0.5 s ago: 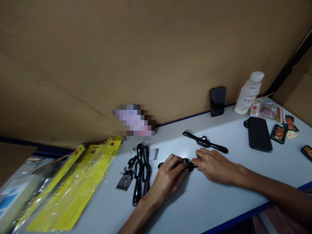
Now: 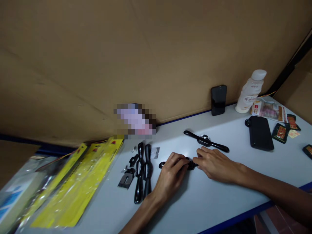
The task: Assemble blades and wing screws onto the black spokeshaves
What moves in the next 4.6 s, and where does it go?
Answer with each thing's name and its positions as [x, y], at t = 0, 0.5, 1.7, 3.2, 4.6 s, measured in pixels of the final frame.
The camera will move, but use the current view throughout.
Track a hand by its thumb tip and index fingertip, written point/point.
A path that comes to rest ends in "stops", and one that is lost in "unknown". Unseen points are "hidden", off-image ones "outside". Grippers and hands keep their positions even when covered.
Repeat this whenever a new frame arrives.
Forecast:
left hand: [186, 165]/[192, 163] [184, 163]/[186, 158] [183, 164]/[185, 161] [182, 169]/[183, 160] [181, 163]/[190, 162]
right hand: [203, 162]/[196, 164] [204, 162]/[197, 164] [203, 161]/[196, 164] [205, 161]/[193, 161] [204, 160]/[191, 159]

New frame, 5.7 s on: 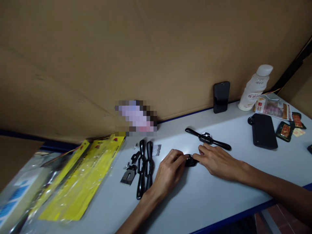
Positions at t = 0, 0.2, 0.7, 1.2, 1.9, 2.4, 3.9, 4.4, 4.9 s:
left hand: [184, 160]/[191, 158] [180, 159]/[189, 154] [188, 163]/[186, 156] [184, 162]/[191, 153] [182, 162]/[184, 160] [184, 160]/[191, 158] [181, 164]/[186, 156] [184, 160]/[192, 155] [181, 160]/[194, 157]

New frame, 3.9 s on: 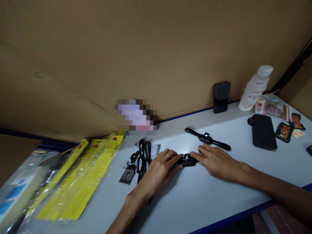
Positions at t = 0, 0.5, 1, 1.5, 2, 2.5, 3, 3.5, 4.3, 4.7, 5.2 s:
black spokeshave: [188, 161] [189, 161] [189, 161] [193, 168] [199, 176] stops
silver wing screw: [187, 157] [189, 157] [189, 157] [191, 163] [195, 171] stops
left hand: [181, 164]/[185, 156] [183, 159]/[192, 155] [181, 160]/[193, 157] [186, 167]/[193, 164] [194, 176]/[197, 173] [192, 176]/[198, 174] [192, 177]/[198, 172] [192, 175]/[199, 173] stops
right hand: [208, 158]/[195, 158] [208, 158]/[193, 156] [208, 158]/[193, 156] [208, 157]/[195, 161] [206, 161]/[199, 167] [204, 162]/[198, 167] [203, 164]/[197, 167] [205, 164]/[196, 167] [204, 163]/[197, 165] [204, 162]/[199, 166] [204, 163]/[199, 166]

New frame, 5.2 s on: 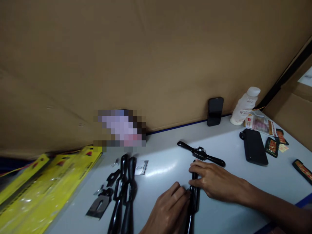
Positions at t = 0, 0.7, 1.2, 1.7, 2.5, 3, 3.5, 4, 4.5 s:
black spokeshave: [194, 199] [195, 165] [190, 155] stops
black spokeshave: [130, 192] [130, 192] [130, 192] [136, 189] [132, 185] [142, 184] [144, 191] [154, 189] [168, 195]
black spokeshave: [120, 189] [120, 189] [120, 189] [120, 189] [117, 189] [132, 187] [124, 191] [125, 188] [126, 185]
slotted steel blade: [141, 167] [141, 167] [141, 167] [156, 173] [181, 182] [180, 184] [179, 185] [154, 209] [154, 209]
silver wing screw: [189, 192] [195, 162] [190, 153] stops
left hand: [185, 200]/[195, 198] [137, 165]/[143, 162] [146, 166]/[148, 165] [156, 172]/[157, 168] [137, 174]/[137, 173] [150, 174]/[154, 172] [150, 179]/[154, 168] [152, 173]/[160, 168] [171, 174]/[173, 169]
right hand: [198, 182]/[192, 187] [214, 169]/[206, 173] [195, 166]/[195, 168] [190, 178]/[190, 180] [185, 189]/[178, 184] [185, 190]/[177, 185] [185, 189]/[183, 187] [182, 191]/[174, 188] [177, 218]/[164, 209]

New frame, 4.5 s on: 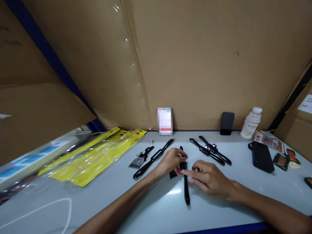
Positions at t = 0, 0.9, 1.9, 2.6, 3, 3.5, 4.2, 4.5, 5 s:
black spokeshave: [184, 168] [194, 161] [191, 165] [191, 166] [191, 166] [190, 166] [188, 168] [187, 167] [190, 167]
slotted steel blade: [174, 173] [177, 171] [190, 160] [191, 163] stops
black cap plate: [149, 150] [149, 150] [149, 150] [149, 150] [149, 150] [149, 150] [147, 151] [147, 151] [172, 144]
left hand: [187, 160]/[188, 158] [171, 180]/[174, 168] [191, 155]/[190, 154] [191, 160]/[191, 160] [190, 160]/[191, 161] [189, 159]/[191, 162] [157, 141]/[160, 141] [146, 149]/[143, 148] [173, 144]/[175, 144]
right hand: [190, 180]/[181, 174] [204, 169]/[197, 166] [199, 169]/[198, 169] [201, 167]/[199, 169] [201, 168]/[200, 169] [201, 168]/[200, 168] [209, 167]/[193, 164] [208, 167]/[193, 166] [205, 168]/[193, 167]

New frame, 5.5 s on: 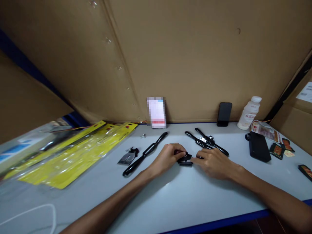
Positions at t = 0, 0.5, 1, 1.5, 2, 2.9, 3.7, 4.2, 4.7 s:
silver wing screw: [143, 136] [143, 136] [143, 136] [143, 136] [143, 136] [181, 149] hidden hidden hidden
left hand: [185, 152]/[186, 155] [184, 153]/[191, 155] [183, 164]/[185, 159] [185, 160]/[187, 149] [142, 137]/[141, 135] [179, 150]/[176, 156] [179, 155]/[179, 161] [177, 157]/[179, 163] [173, 158]/[179, 163]

